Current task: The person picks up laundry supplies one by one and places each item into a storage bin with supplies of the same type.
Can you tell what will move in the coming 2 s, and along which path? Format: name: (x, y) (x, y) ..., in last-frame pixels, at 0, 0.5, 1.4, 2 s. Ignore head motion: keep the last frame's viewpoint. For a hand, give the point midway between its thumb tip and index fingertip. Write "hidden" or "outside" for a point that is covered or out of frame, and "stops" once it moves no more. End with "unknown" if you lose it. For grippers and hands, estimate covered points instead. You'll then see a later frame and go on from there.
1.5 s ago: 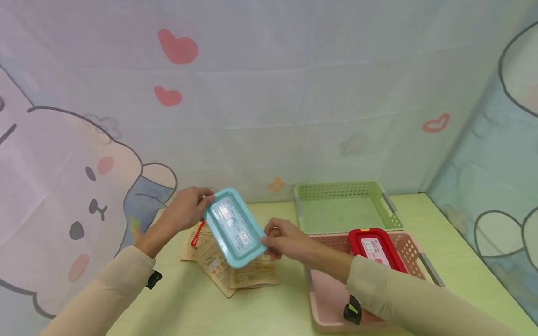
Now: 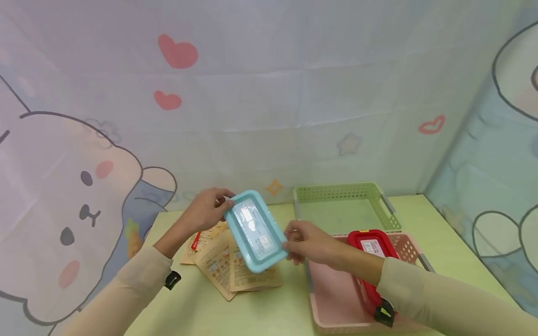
light blue lidded plastic box: (256, 231) (262, 229) (272, 230) (276, 231)
left hand: (235, 199) (240, 198) (250, 196) (258, 197)
right hand: (281, 241) (285, 239) (294, 238) (294, 231)

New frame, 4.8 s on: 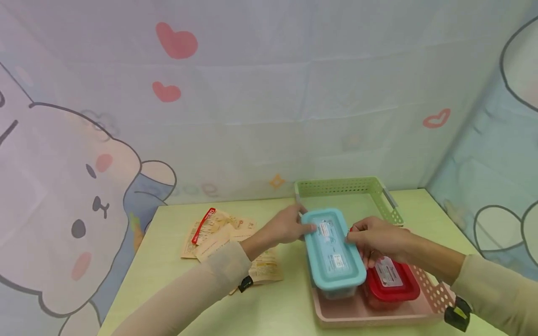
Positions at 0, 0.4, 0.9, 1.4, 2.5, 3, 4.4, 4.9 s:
light blue lidded plastic box: hidden (332, 255) (333, 262) stops

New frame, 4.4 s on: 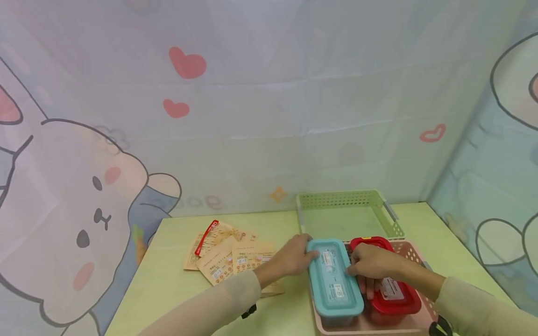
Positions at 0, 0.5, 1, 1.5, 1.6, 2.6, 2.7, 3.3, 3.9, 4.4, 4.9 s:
left hand: (311, 242) (308, 242) (294, 241) (277, 231) (276, 229) (261, 223) (260, 223) (244, 230) (240, 238) (238, 250) (238, 252)
right hand: (343, 269) (341, 260) (338, 245) (327, 233) (325, 231) (301, 223) (299, 223) (283, 214) (268, 211) (261, 215) (259, 220)

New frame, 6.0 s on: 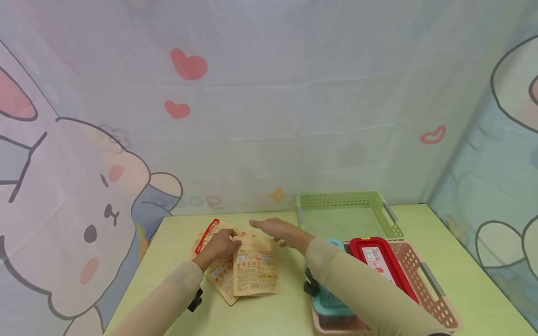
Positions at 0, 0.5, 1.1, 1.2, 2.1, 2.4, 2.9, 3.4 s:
pale yellow printed pouch: (256, 266) (256, 264) (254, 265) (254, 265) (252, 259) (251, 251) (256, 246) (258, 240)
left hand: (239, 235) (242, 233) (241, 232) (241, 232) (239, 225) (239, 217) (242, 214) (242, 212)
right hand: (255, 221) (261, 230) (274, 235) (273, 235) (271, 232) (269, 220) (272, 218) (274, 212)

